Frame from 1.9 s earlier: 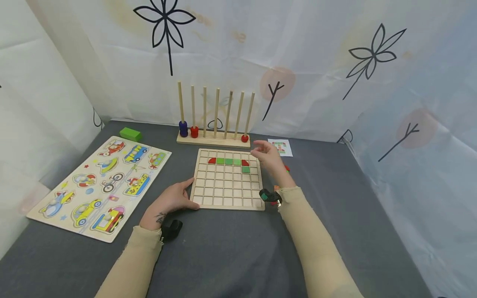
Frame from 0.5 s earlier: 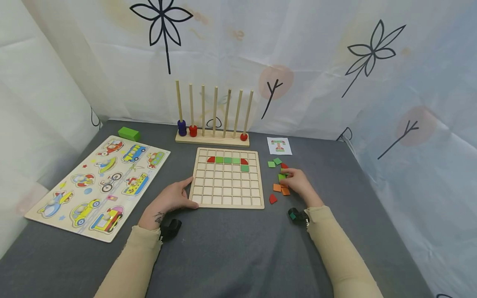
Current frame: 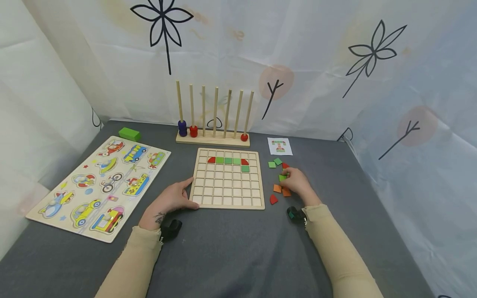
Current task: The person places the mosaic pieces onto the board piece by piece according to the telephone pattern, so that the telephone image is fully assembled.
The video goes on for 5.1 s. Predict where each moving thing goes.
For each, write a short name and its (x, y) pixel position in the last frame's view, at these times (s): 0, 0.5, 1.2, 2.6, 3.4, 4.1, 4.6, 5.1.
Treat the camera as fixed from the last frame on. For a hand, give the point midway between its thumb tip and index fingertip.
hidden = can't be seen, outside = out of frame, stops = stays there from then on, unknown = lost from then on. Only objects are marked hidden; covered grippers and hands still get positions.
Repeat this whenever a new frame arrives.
light green square tile: (282, 178) (281, 174) (237, 150) (211, 166) stops
right hand: (281, 179) (280, 175) (235, 151) (210, 166) (225, 154) (274, 169) (289, 189) (288, 197)

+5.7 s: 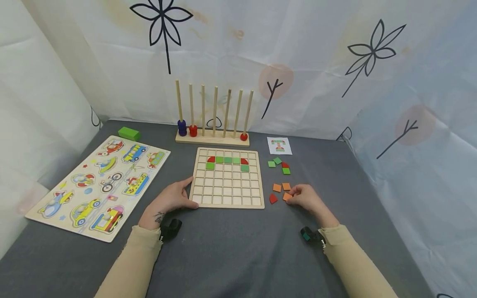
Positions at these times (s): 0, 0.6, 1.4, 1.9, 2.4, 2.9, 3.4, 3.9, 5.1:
orange square tile: (287, 197) (285, 180) (239, 161) (228, 164) stops
right hand: (288, 200) (285, 183) (239, 160) (227, 163) (227, 165) (227, 165) (240, 154) (280, 170) (286, 185)

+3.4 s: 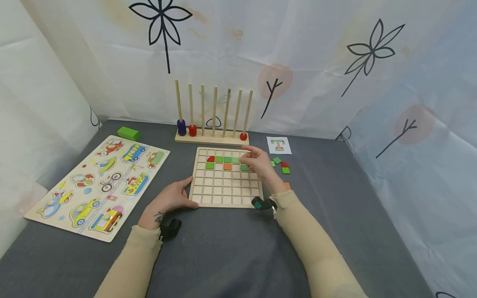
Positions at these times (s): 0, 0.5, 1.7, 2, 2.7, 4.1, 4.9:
orange square tile: (287, 185) (287, 185) (286, 183) (278, 169) (236, 166) (227, 174) (227, 174)
right hand: (240, 153) (279, 170) (286, 185) (276, 171) (236, 167) (233, 168) (278, 185)

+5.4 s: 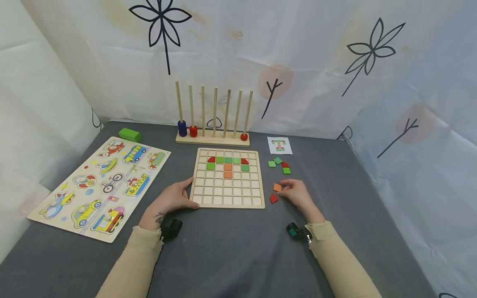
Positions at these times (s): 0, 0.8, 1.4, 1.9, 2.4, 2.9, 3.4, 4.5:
orange square tile: (277, 187) (260, 168) (231, 178) (229, 182) stops
right hand: (279, 189) (259, 170) (230, 179) (228, 182) (228, 183) (247, 179) (269, 196) (278, 199)

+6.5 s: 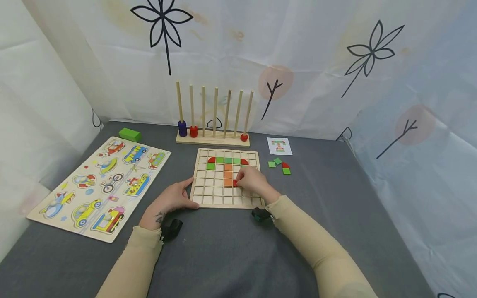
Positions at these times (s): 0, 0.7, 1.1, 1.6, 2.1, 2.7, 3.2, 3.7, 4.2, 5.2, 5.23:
red quarter-circle tile: (285, 166) hidden hidden hidden (254, 153) (216, 180) stops
right hand: (237, 183) (277, 158) (286, 166) (286, 164) (253, 155) (216, 180) (217, 183) (216, 181) (248, 158) (289, 172) (289, 173)

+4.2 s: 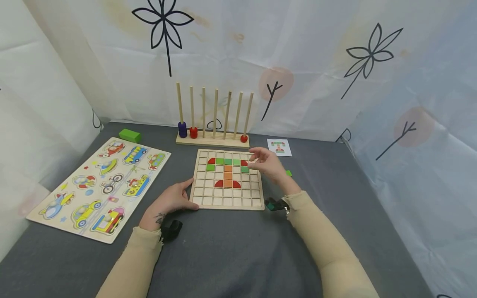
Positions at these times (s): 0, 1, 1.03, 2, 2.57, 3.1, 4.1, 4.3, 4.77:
light green square tile: (289, 173) (287, 173) (287, 173) (262, 168) (241, 189) (238, 192) stops
right hand: (247, 159) (289, 173) (289, 174) (262, 169) (240, 190) (237, 193) (280, 159) (279, 161) (282, 165)

